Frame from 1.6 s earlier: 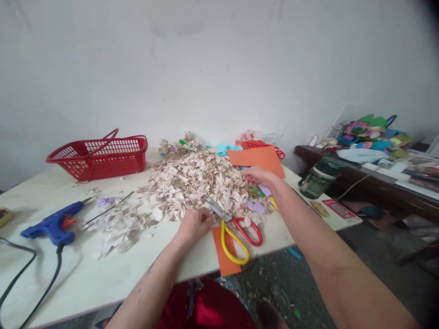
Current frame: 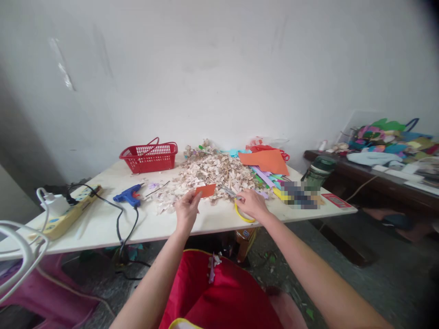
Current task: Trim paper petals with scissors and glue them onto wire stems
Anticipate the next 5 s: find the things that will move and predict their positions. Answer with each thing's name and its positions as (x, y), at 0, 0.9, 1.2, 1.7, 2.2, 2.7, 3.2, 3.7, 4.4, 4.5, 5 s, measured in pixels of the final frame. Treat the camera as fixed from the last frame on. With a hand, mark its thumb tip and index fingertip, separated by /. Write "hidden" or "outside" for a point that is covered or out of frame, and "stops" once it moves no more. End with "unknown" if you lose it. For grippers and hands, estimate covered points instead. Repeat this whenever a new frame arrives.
scissors with red and yellow handles: (239, 202) (251, 207) stops
small orange paper piece: (206, 191) (216, 207) (210, 212) (212, 210) (212, 213) (212, 214) (212, 214) stops
left hand: (201, 193)/(201, 195) (211, 204)/(208, 208) (205, 206)/(202, 211) (207, 207)/(206, 210) (208, 210)/(208, 211) (205, 212)/(207, 208) (204, 212)/(204, 210) (213, 209)/(210, 209) (213, 211)/(210, 212) stops
right hand: (238, 199)/(238, 199) (222, 199)/(222, 198) (215, 204)/(216, 204) (217, 202)/(215, 201) (216, 208)/(214, 204) (219, 209)/(216, 207) (222, 209)/(218, 210) (217, 208)/(215, 210) (216, 209)/(215, 209) (217, 209)/(216, 211) (215, 210)/(217, 213)

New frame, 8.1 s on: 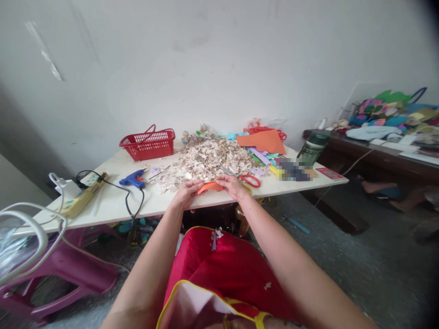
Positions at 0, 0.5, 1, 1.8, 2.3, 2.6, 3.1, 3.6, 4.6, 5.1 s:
left hand: (203, 186)/(202, 183) (203, 188)/(204, 184) (204, 186)/(205, 187) (212, 188)/(211, 189) (211, 186)/(206, 190) (206, 187)/(206, 189) (203, 188)/(203, 184) (201, 185)/(200, 188) (209, 188)/(206, 192) (209, 188)/(207, 192)
right hand: (217, 183)/(216, 180) (218, 183)/(215, 180) (216, 184)/(213, 183) (215, 185)/(212, 178) (215, 183)/(216, 186) (215, 181)/(213, 182) (218, 182)/(215, 181) (218, 184)/(215, 182) (213, 187)/(210, 183) (210, 186)/(211, 189)

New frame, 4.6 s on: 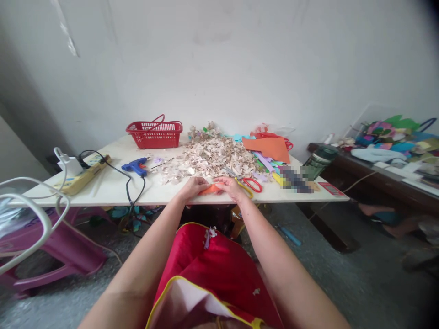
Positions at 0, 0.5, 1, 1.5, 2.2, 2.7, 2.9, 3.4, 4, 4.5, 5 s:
small orange paper piece: (211, 189) (211, 191) (210, 185) (209, 186) (210, 187) (210, 186) (211, 187) (213, 191) (205, 182) (204, 180) (210, 184)
left hand: (212, 185)/(208, 189) (212, 186)/(209, 190) (206, 180)/(203, 184) (207, 182)/(205, 183) (206, 184)/(207, 183) (206, 184)/(208, 179) (208, 184)/(208, 186) (209, 187)/(206, 188) (204, 174)/(205, 179) (207, 176)/(208, 181) (215, 184)/(211, 190)
right hand: (216, 185)/(213, 181) (213, 184)/(214, 187) (217, 181)/(216, 183) (216, 181)/(216, 185) (217, 185)/(215, 182) (217, 184)/(214, 180) (216, 184)/(214, 179) (210, 188)/(211, 193) (207, 185)/(206, 188) (211, 181)/(212, 190) (216, 175)/(221, 184)

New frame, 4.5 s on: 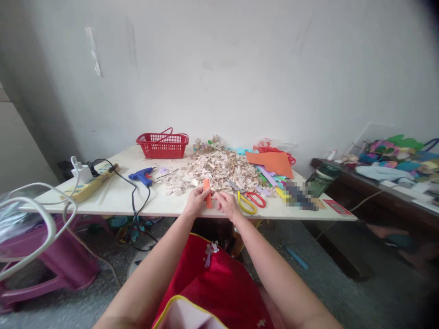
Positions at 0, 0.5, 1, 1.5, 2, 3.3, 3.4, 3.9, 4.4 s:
scissors with red and yellow handles: (248, 198) (248, 198) (246, 198) (246, 195) (242, 199) (238, 229) stops
left hand: (211, 189)/(212, 193) (219, 197)/(215, 203) (214, 191)/(212, 197) (214, 188)/(212, 195) (214, 192)/(211, 195) (216, 200)/(215, 200) stops
right hand: (216, 193)/(216, 203) (220, 188)/(225, 197) (245, 201)/(249, 197) (243, 196)/(244, 188) (238, 187)/(235, 199) (234, 216)/(228, 225) (235, 216)/(228, 225) (231, 223)/(227, 221) (232, 222)/(228, 221)

